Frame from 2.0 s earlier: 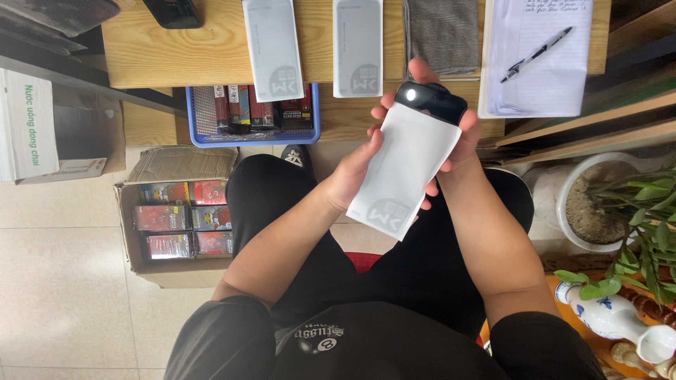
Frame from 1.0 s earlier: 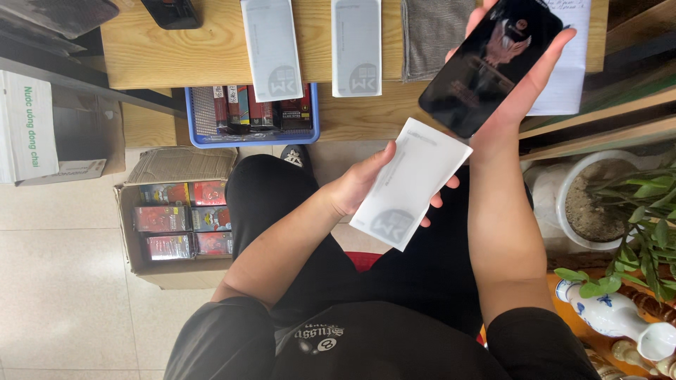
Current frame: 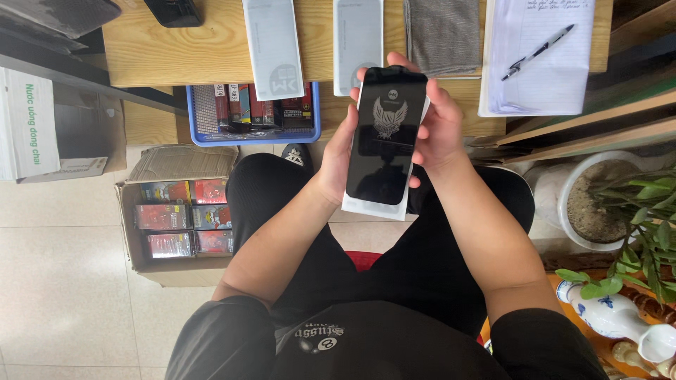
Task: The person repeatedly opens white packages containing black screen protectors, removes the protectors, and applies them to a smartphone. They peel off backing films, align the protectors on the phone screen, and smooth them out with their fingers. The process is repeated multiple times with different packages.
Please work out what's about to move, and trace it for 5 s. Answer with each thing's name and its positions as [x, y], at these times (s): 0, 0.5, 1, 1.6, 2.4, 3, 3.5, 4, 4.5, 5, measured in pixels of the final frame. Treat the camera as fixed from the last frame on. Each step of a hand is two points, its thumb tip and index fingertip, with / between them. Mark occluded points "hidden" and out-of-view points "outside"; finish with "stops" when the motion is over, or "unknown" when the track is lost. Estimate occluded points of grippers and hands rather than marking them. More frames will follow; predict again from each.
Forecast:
black screen protector with wing logo: [386, 135] [377, 137] [372, 131] [370, 131] [339, 112] [325, 106] [322, 102] [343, 116] [364, 131] [348, 118]
white paper sleeve with gray logo: [382, 156] [376, 145] [372, 136] [370, 134] [343, 116] [323, 111] [319, 106] [340, 117] [362, 131] [350, 122]
left hand: [352, 111]/[417, 119] [344, 105]/[408, 113] [339, 100]/[399, 101] [341, 100]/[391, 104] [306, 83]/[360, 76] [287, 75]/[347, 69] [281, 75]/[341, 66] [313, 84]/[364, 85] [342, 99]/[380, 98] [323, 89]/[370, 83]
right hand: [432, 87]/[395, 64] [428, 92]/[400, 68] [408, 121]/[404, 63] [400, 138]/[382, 79] [357, 176]/[332, 126] [347, 194]/[318, 147] [335, 214]/[305, 175] [367, 171]/[354, 112] [380, 142]/[374, 82] [350, 181]/[330, 124]

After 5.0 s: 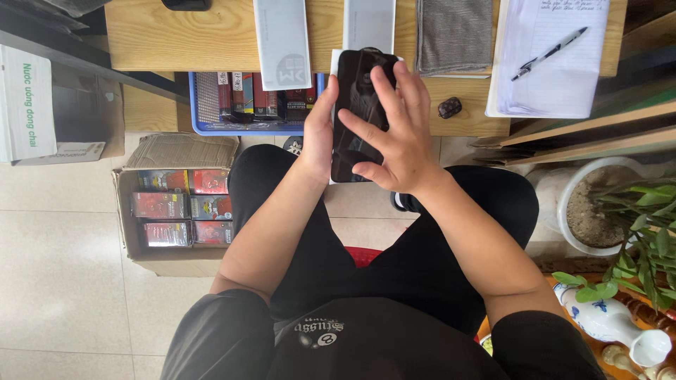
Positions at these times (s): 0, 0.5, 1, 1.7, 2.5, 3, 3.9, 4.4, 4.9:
black screen protector with wing logo: [359, 112] [337, 101] [332, 96] [350, 108] [381, 135] [360, 116] [366, 123] [374, 132] [369, 124]
white paper sleeve with gray logo: [360, 116] [339, 106] [329, 101] [351, 110] [375, 132] [358, 116] [363, 121] [369, 128] [365, 122]
left hand: [334, 81]/[383, 77] [304, 70]/[364, 66] [294, 66]/[354, 58] [316, 73]/[375, 77] [370, 100]/[404, 110] [339, 81]/[388, 84] [346, 84]/[389, 81] [356, 94]/[393, 93] [343, 83]/[400, 104]
right hand: [358, 176]/[340, 117] [341, 201]/[317, 150] [333, 218]/[306, 173] [351, 199]/[322, 151] [402, 146]/[384, 84] [366, 178]/[353, 118] [370, 164]/[348, 109] [409, 132]/[399, 70] [414, 122]/[412, 57]

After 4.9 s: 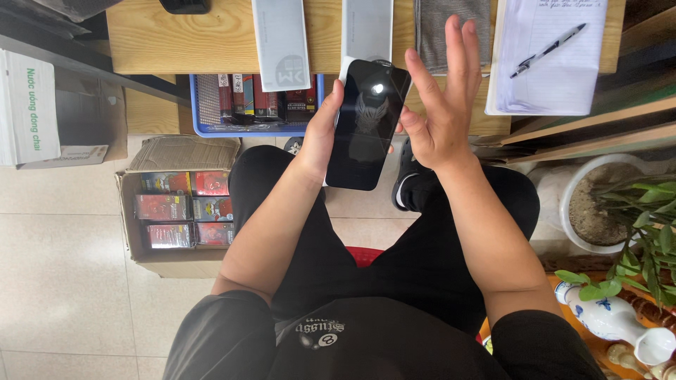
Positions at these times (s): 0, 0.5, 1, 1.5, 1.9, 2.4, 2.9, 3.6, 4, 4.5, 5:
black screen protector with wing logo: [367, 125] [370, 129] [368, 131] [350, 116] [334, 107] [326, 104] [313, 92] [318, 91] [330, 96] [320, 94] [311, 89]
white paper sleeve with gray logo: [362, 122] [365, 126] [363, 127] [345, 113] [330, 102] [327, 100] [311, 90] [317, 93] [325, 100] [318, 101] [310, 101]
left hand: [340, 84]/[397, 104] [341, 86]/[395, 98] [339, 85]/[380, 87] [319, 76]/[352, 76] [296, 69]/[348, 69] [284, 69]/[346, 65] [261, 68]/[327, 50] [270, 66]/[334, 49] [285, 68]/[339, 62] [273, 65]/[330, 62] [261, 64]/[318, 54]
right hand: [411, 122]/[408, 57] [410, 132]/[410, 60] [411, 137]/[402, 69] [392, 157]/[375, 92] [383, 178]/[360, 116] [384, 187]/[357, 127] [381, 204]/[354, 145] [365, 202]/[339, 148] [351, 210]/[324, 162] [357, 193]/[330, 151] [376, 179]/[351, 134]

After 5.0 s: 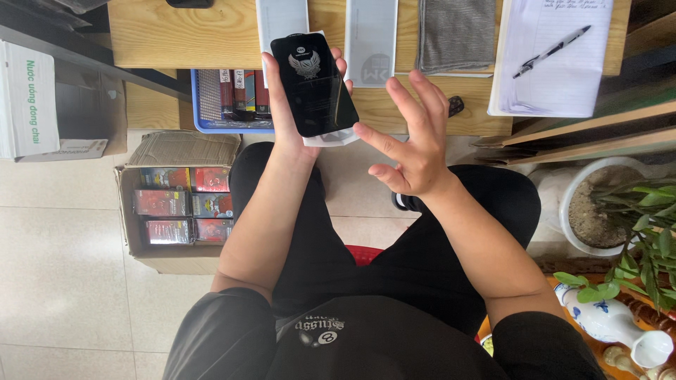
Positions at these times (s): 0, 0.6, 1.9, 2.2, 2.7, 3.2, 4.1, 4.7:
black screen protector with wing logo: [315, 85] [315, 85] [332, 90] [341, 92] [345, 101] [375, 115] [392, 106] [396, 103]
white paper sleeve with gray logo: [314, 97] [314, 98] [319, 105] [328, 104] [328, 96] [360, 111] [378, 124] [379, 115]
left hand: [265, 59]/[322, 50] [264, 58]/[320, 51] [292, 60]/[329, 58] [313, 62]/[332, 60] [335, 69]/[343, 62] [372, 106]/[373, 61] [412, 152]/[390, 63] [412, 148]/[386, 61]
right hand: [379, 178]/[354, 132] [382, 176]/[360, 126] [365, 196]/[341, 150] [365, 197]/[339, 151] [368, 193]/[339, 157] [393, 166]/[366, 124] [421, 142]/[400, 95] [448, 86]/[454, 107]

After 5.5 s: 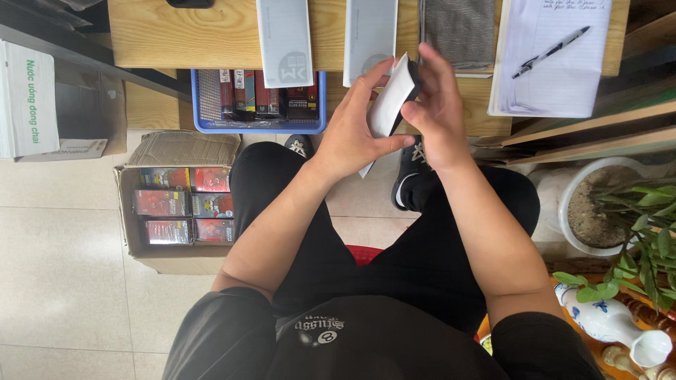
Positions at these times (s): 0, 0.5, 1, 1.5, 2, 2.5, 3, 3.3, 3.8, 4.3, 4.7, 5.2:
black screen protector with wing logo: [408, 101] [429, 111] [439, 116] [437, 118] [438, 117] [440, 114] [437, 112] [437, 113] [437, 118] [436, 125] [432, 124] [433, 113]
white paper sleeve with gray logo: [387, 111] [366, 100] [364, 103] [368, 104] [371, 105] [372, 107] [373, 108] [373, 108] [374, 112] [378, 118] [376, 119] [378, 112]
left hand: [414, 148]/[390, 67] [378, 107]/[378, 70] [360, 95]/[402, 85] [365, 97]/[407, 84] [370, 98]/[407, 85] [371, 99]/[396, 87] [373, 98]/[391, 83] [373, 98]/[393, 86] [374, 100]/[396, 90] [380, 104]/[402, 97] [379, 103]/[402, 94] [379, 96]/[396, 92]
right hand: [407, 112]/[422, 53] [475, 79]/[443, 47] [497, 81]/[439, 54] [495, 87]/[434, 61] [495, 84]/[436, 59] [500, 79]/[441, 55] [496, 74]/[438, 54] [497, 76]/[438, 57] [495, 87]/[433, 63] [493, 96]/[432, 69] [488, 89]/[428, 68] [491, 76]/[432, 60]

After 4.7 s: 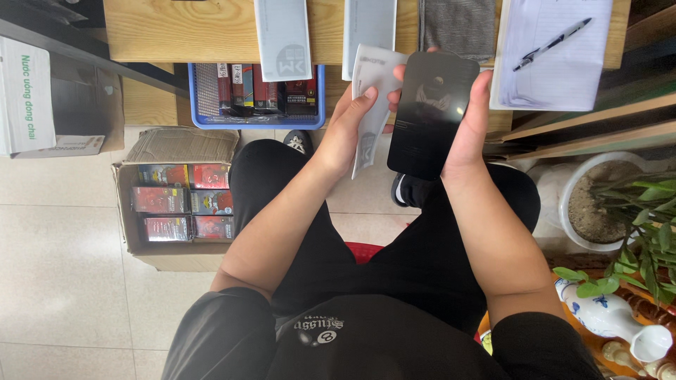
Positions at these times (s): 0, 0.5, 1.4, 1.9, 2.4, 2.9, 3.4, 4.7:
black screen protector with wing logo: [432, 114] [433, 103] [440, 103] [441, 104] [443, 106] [443, 107] [442, 110] [430, 102]
left hand: [377, 92]/[401, 83] [378, 86]/[394, 82] stops
right hand: [488, 77]/[427, 57] [492, 63]/[431, 48] [501, 66]/[423, 53] [504, 64]/[432, 48] [505, 69]/[440, 50] [503, 73]/[438, 53] [503, 75]/[438, 56] [480, 69]/[436, 42]

